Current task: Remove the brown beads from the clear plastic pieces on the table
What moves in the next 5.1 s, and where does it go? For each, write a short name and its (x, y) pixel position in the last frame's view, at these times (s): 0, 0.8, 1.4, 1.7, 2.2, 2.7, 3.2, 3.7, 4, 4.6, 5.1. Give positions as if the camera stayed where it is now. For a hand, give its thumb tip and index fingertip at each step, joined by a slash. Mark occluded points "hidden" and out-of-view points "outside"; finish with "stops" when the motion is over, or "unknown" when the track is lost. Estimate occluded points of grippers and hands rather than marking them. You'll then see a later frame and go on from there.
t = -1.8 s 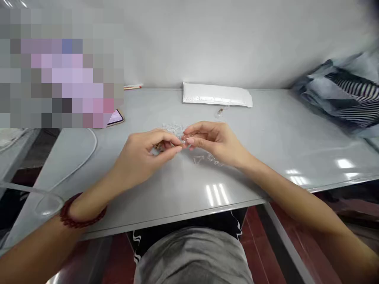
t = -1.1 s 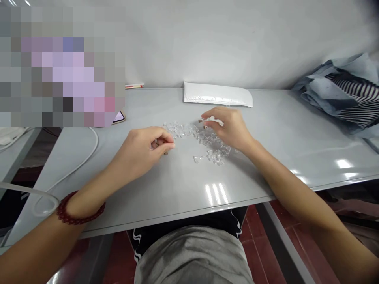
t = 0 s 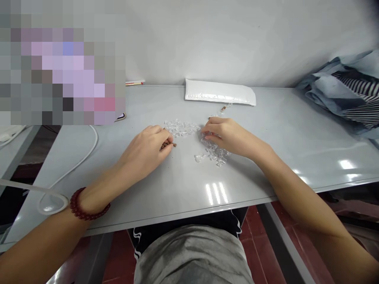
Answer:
clear plastic piece with brown bead: hidden (187, 142) (206, 123) (210, 120) (210, 120) (210, 120) (210, 120) (210, 120) (210, 120) hidden hidden
clear plastic piece with brown bead: hidden hidden hidden hidden (190, 141) (200, 133) hidden hidden hidden hidden hidden
clear plastic piece with brown bead: (200, 157) (200, 157) (200, 157) (200, 157) (200, 157) (200, 157) (195, 152) (190, 147) (192, 148) (193, 139) (199, 142)
left hand: (169, 143)/(170, 148) (185, 137)/(187, 143) (174, 140)/(178, 139) (177, 144)/(177, 151) (185, 140)/(190, 142) (169, 140)/(174, 143) (166, 145)/(165, 149) (184, 150)/(188, 153) (190, 151)/(189, 155) (176, 140)/(173, 147) (161, 153)/(162, 157)
right hand: (208, 135)/(205, 142) (183, 148)/(184, 149) (209, 125)/(206, 126) (209, 138)/(206, 140) (192, 147)/(192, 149) (201, 136)/(200, 139) (199, 162)/(192, 164) (187, 145)/(190, 141) (187, 145)/(190, 142) (191, 139)/(190, 142) (217, 152)/(210, 158)

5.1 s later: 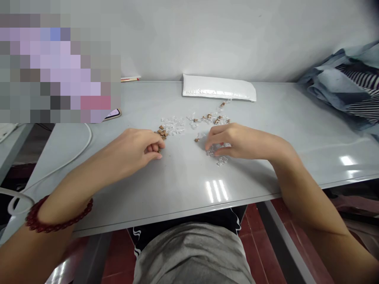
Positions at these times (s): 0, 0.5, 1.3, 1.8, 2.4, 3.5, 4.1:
clear plastic piece with brown bead: hidden (204, 144) (191, 149) (191, 153) (214, 126) hidden hidden
right hand: (215, 150)/(208, 156) (207, 147)/(203, 149) (190, 157)/(189, 151) (193, 152)/(184, 159) (215, 131)/(211, 131) (206, 139)/(207, 142) (198, 146)/(197, 148)

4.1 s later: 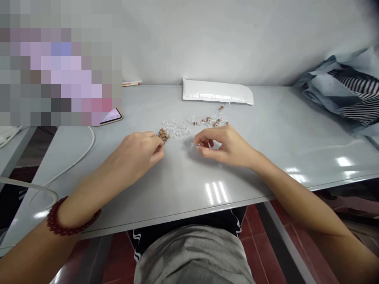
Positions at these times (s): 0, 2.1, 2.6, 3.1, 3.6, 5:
right hand: (198, 148)/(197, 151) (218, 137)/(216, 140) (196, 147)/(190, 155) (198, 144)/(191, 149) (219, 131)/(209, 136) (185, 143)/(196, 148)

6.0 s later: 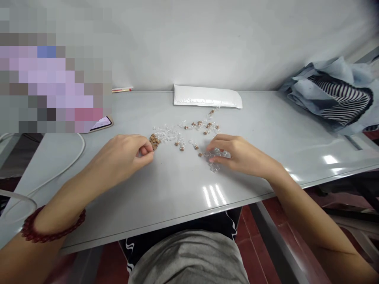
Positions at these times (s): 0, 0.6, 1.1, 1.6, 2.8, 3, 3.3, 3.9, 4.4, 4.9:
clear plastic piece with brown bead: (201, 155) (201, 159) (189, 161) stops
clear plastic piece with brown bead: hidden hidden (200, 146) (186, 158) hidden hidden hidden hidden hidden hidden
clear plastic piece with brown bead: hidden hidden hidden hidden hidden (211, 161) (191, 150) (184, 167) (197, 147) hidden
right hand: (211, 158)/(206, 155) (215, 152)/(208, 157) (206, 152)/(201, 155) (176, 154)/(188, 155) (215, 165)/(210, 167) (214, 164)/(208, 165) (196, 152)/(188, 153) (189, 163)/(181, 169) (203, 149)/(200, 152) (227, 133)/(224, 135)

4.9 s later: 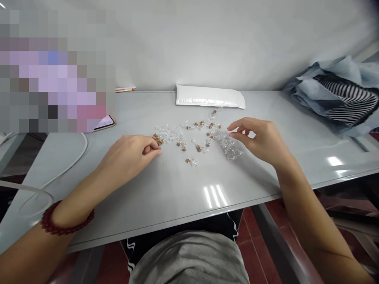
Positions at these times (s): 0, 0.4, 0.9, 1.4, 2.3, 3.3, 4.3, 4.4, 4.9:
clear plastic piece with brown bead: hidden hidden (209, 139) (187, 155) (187, 159) hidden hidden hidden hidden
clear plastic piece with brown bead: hidden hidden hidden hidden hidden hidden (183, 170) (185, 170) (219, 141)
left hand: (158, 150)/(156, 155) (162, 149)/(160, 154) (178, 156)/(178, 161) (186, 158)/(185, 165) (178, 163)/(190, 167) (155, 154)/(150, 159) (203, 169)/(174, 179) (202, 169)/(171, 177) (154, 150)/(149, 151)
right hand: (229, 134)/(227, 136) (224, 137)/(219, 139) (209, 140)/(210, 137) (187, 152)/(187, 148) (184, 163)/(183, 164) (232, 141)/(230, 141) (196, 171)/(181, 181) (201, 167)/(183, 175) (222, 140)/(219, 139)

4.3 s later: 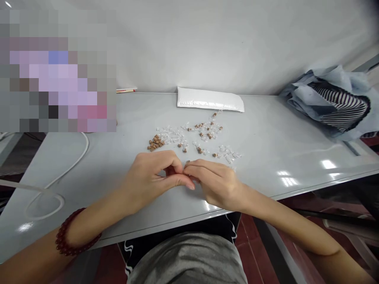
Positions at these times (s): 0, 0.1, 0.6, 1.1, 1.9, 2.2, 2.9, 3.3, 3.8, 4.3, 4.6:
clear plastic piece with brown bead: (185, 170) (187, 171) (219, 142) hidden hidden hidden hidden hidden hidden hidden hidden
clear plastic piece with brown bead: hidden hidden hidden (221, 148) (188, 163) (204, 148) hidden hidden hidden hidden hidden
clear plastic piece with brown bead: hidden hidden hidden hidden hidden hidden (229, 149) (203, 148) (183, 153) (220, 141) (221, 143)
left hand: (205, 170)/(176, 180) (204, 169)/(173, 177) (155, 150)/(150, 152) (156, 152)/(154, 161) (181, 162)/(189, 170) (149, 146)/(150, 142) (148, 152)/(149, 156) (186, 151)/(184, 148) (183, 153)/(181, 156) (150, 149)/(148, 149) (154, 155)/(151, 159)
right hand: (198, 172)/(183, 182) (202, 168)/(185, 176) (222, 142)/(220, 141) (225, 149)/(218, 150) (193, 178)/(187, 174) (209, 150)/(203, 150) (230, 152)/(225, 149) (207, 150)/(205, 146) (178, 167)/(179, 161) (221, 142)/(219, 145) (242, 146)/(238, 146)

